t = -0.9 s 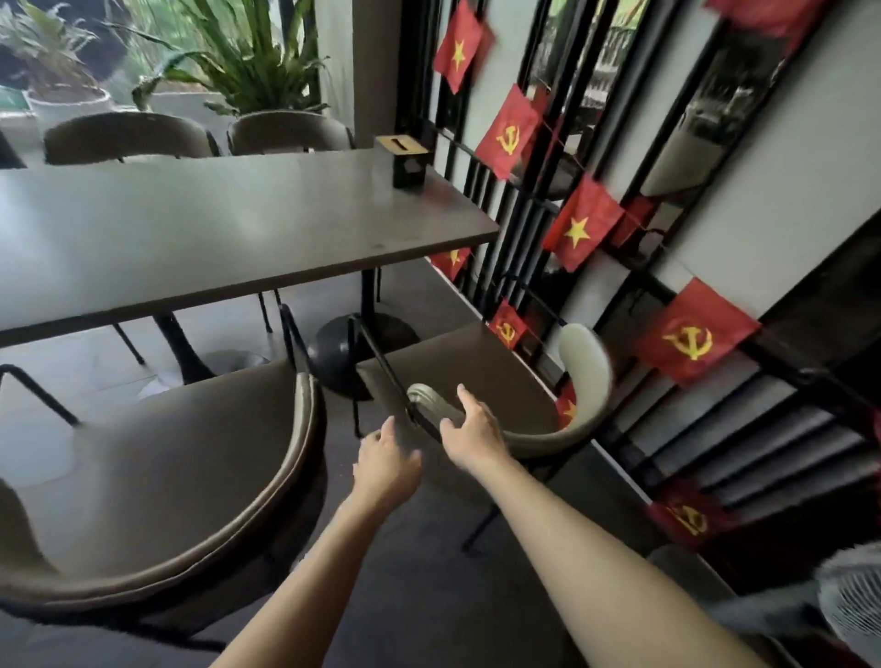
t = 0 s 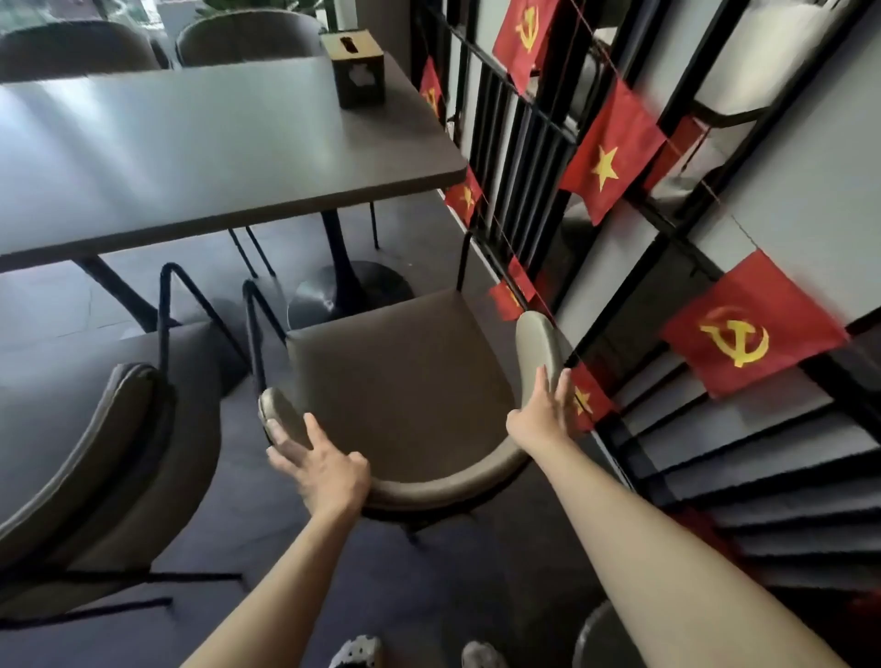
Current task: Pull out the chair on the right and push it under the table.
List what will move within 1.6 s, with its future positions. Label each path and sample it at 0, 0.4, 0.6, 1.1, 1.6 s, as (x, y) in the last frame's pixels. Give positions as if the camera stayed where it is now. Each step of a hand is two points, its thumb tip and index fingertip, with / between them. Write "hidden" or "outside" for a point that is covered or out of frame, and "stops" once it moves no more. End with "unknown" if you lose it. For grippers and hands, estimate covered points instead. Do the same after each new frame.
brown padded chair with black metal arms: (406, 393) (416, 396) (407, 393) (355, 370) (340, 357)
left hand: (346, 461)/(305, 417) (334, 468)/(290, 419) (327, 468)/(285, 417) (263, 438)/(223, 392) (253, 422)/(206, 377)
right hand: (523, 415)/(543, 365) (531, 404)/(572, 357) (525, 406)/(565, 359) (464, 386)/(505, 339) (449, 378)/(490, 330)

